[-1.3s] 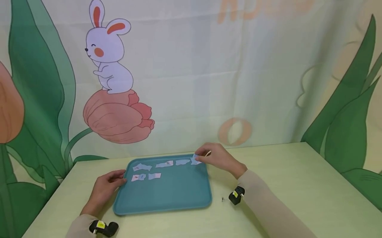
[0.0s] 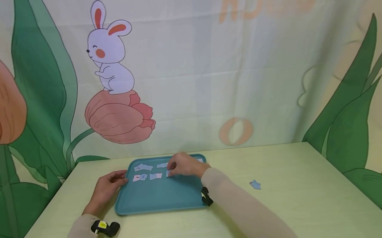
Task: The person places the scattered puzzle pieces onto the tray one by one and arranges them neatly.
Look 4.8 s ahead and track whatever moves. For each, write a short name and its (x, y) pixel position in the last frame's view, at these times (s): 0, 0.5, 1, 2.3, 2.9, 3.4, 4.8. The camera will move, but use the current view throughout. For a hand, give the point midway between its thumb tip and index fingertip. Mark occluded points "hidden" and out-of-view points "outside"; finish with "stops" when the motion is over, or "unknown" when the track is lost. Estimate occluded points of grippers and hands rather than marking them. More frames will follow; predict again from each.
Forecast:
right hand: (170, 170) (170, 171) (172, 168) (214, 161) (230, 163) (242, 167) (248, 177)

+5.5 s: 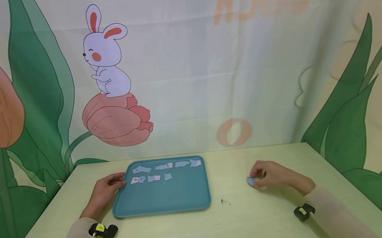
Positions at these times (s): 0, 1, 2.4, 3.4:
jagged light blue puzzle piece: (251, 181) (228, 170) (186, 170) (180, 174)
right hand: (247, 176) (225, 167) (186, 167) (181, 170)

